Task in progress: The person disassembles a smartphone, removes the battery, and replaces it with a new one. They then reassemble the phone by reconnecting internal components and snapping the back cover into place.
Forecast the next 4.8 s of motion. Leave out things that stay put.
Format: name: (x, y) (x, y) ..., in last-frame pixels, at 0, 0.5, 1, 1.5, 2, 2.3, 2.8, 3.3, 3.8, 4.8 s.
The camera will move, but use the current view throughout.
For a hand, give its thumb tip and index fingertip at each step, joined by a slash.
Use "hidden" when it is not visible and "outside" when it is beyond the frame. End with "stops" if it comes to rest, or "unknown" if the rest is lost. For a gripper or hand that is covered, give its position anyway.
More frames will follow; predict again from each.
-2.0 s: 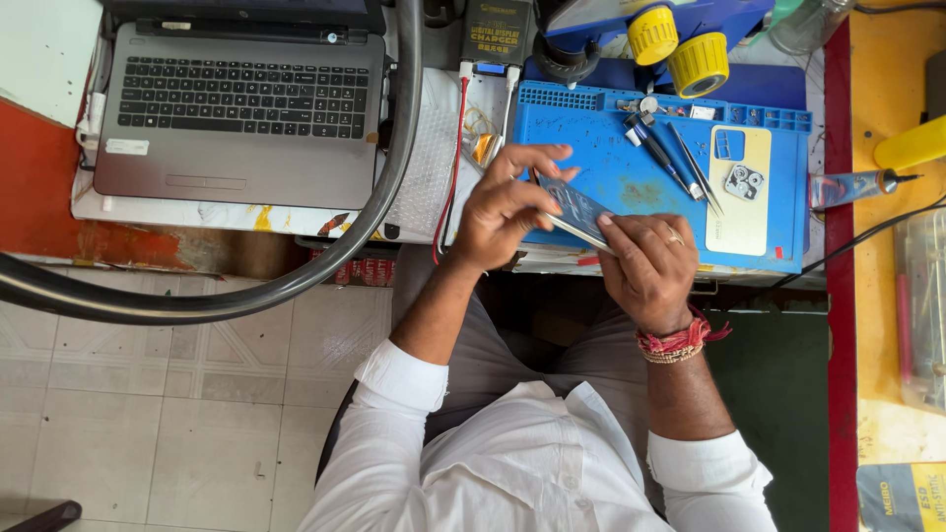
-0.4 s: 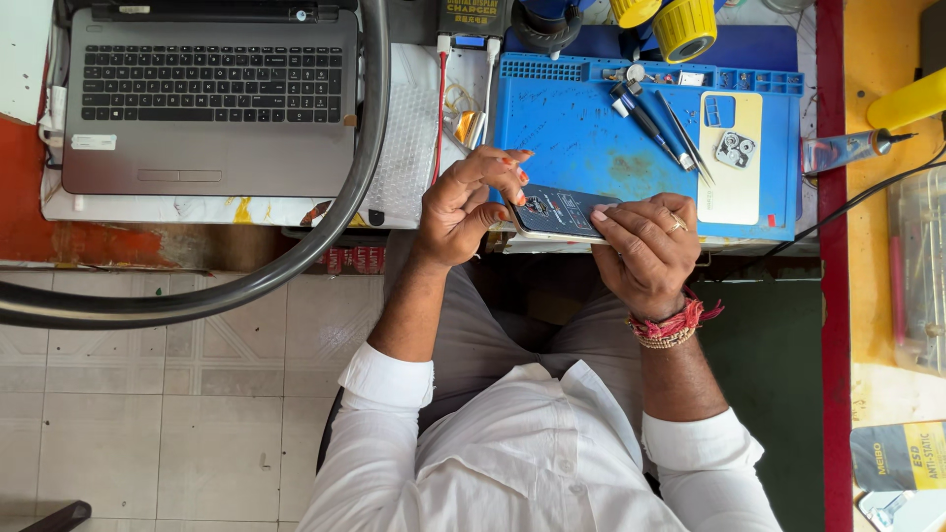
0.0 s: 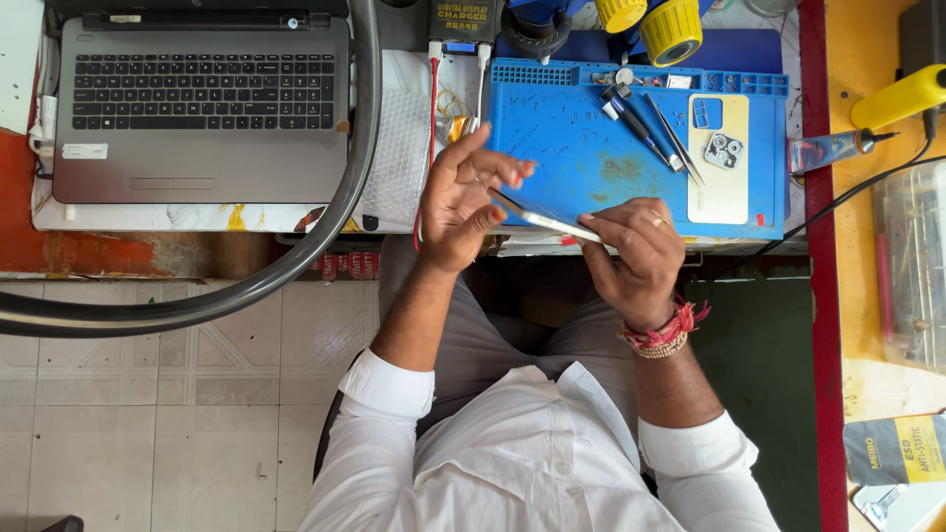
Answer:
smartphone with exposed battery: (550, 222) (539, 197) (530, 193) (540, 202) (526, 215) (516, 213) (545, 194) (534, 193) (571, 200) (588, 143)
left hand: (504, 215)/(491, 134) (531, 206)/(525, 187) (520, 194)/(514, 178) (528, 206)/(524, 186) (515, 197)/(538, 143) (502, 186)/(530, 133) (527, 190)/(514, 153) (531, 185)/(519, 147) (536, 195)/(523, 123) (555, 115)/(553, 108)
right hand: (579, 233)/(587, 223) (591, 222)/(588, 203) (612, 214)/(591, 220) (611, 212)/(590, 213) (508, 293)/(550, 248) (488, 299)/(544, 247) (581, 233)/(594, 196) (554, 246)/(569, 206) (596, 221)/(607, 210) (623, 161)/(626, 156)

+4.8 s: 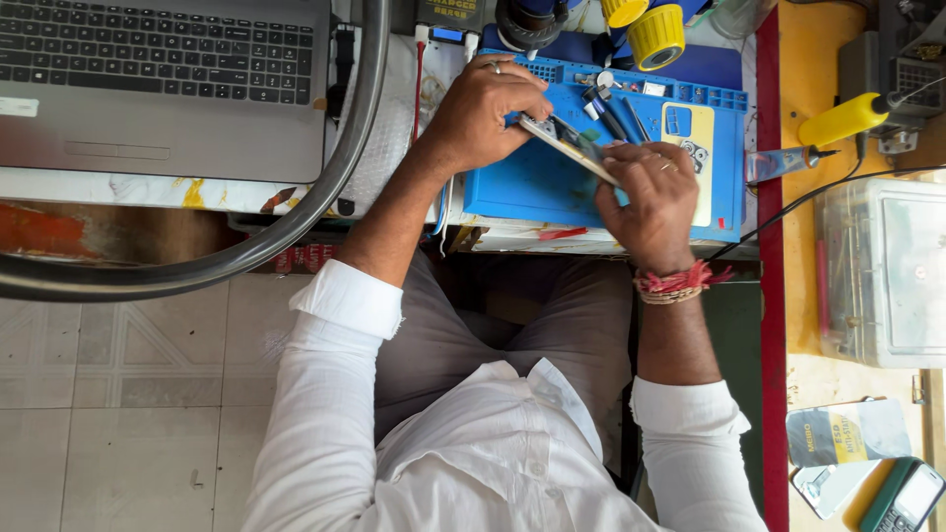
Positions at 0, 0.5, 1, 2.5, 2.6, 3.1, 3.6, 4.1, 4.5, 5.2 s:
left hand: (541, 122)/(541, 115) (513, 143)/(523, 143) (517, 160)/(520, 159) (541, 201)/(543, 190) (541, 201)/(542, 186) (525, 179)/(541, 155) (531, 186)/(538, 175) (549, 225)/(553, 197) stops
right hand: (605, 172)/(610, 167) (594, 183)/(593, 169) (590, 200)/(589, 179) (564, 184)/(574, 173) (563, 183)/(573, 173) (569, 180)/(577, 173) (561, 185)/(573, 171) (567, 179)/(574, 168) (562, 185)/(573, 170) (562, 187)/(576, 170)

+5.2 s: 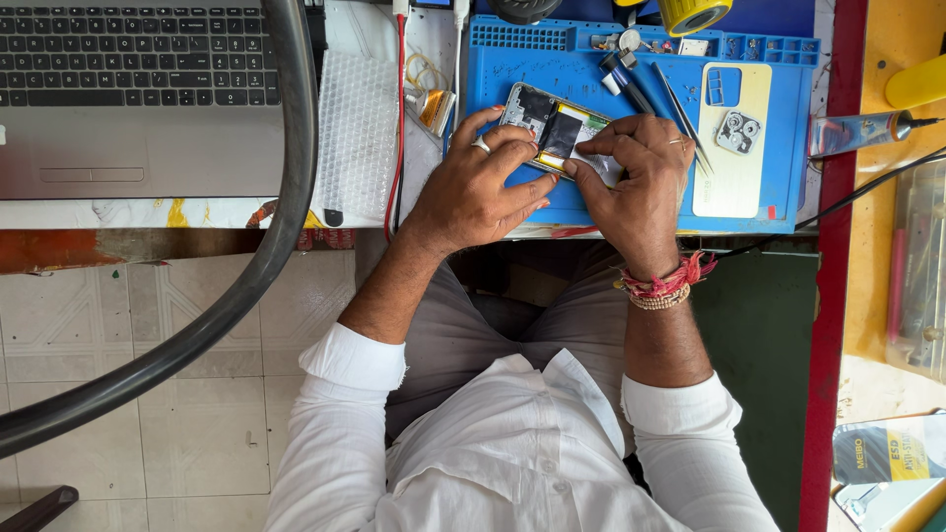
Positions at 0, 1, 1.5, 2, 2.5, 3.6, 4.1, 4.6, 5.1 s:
left hand: (549, 211)/(552, 185) (550, 217)/(550, 185) (548, 216)/(543, 185) (547, 214)/(546, 178) (543, 213)/(540, 171) (543, 200)/(548, 169) (546, 207)/(551, 174) (553, 222)/(560, 167) (553, 233)/(544, 172)
right hand: (567, 168)/(582, 149) (573, 176)/(570, 167) (564, 173)/(573, 162) (561, 180)/(567, 174) (560, 191)/(558, 177) (552, 198)/(558, 174) (557, 199)/(568, 179) (591, 191)/(606, 173) (571, 180)/(585, 124)

